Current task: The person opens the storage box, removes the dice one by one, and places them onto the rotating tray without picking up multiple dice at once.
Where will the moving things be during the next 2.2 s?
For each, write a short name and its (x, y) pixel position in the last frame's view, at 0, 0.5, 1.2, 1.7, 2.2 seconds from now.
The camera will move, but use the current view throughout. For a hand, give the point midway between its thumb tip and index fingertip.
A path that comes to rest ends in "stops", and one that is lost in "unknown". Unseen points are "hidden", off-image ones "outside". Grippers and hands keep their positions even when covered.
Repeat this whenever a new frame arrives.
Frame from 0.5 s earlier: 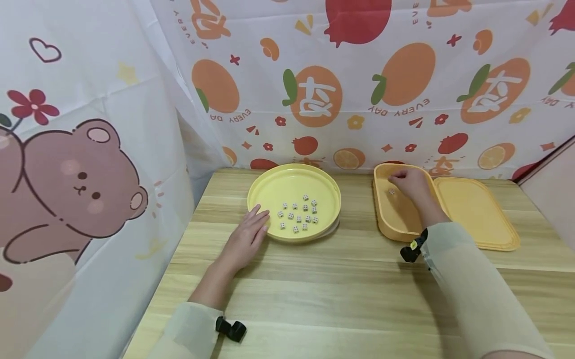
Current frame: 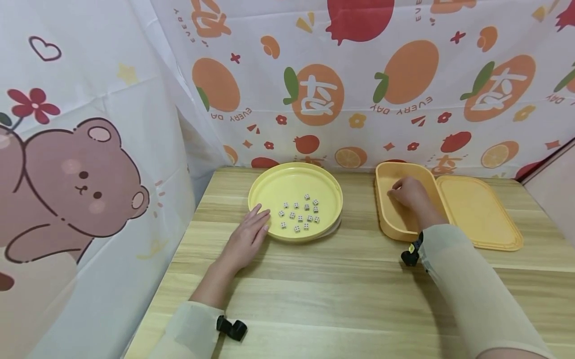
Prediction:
small white die: (391, 191) (389, 174) (309, 183) (294, 191) hidden
right hand: (377, 192) (372, 176) (292, 185) (276, 194) unknown

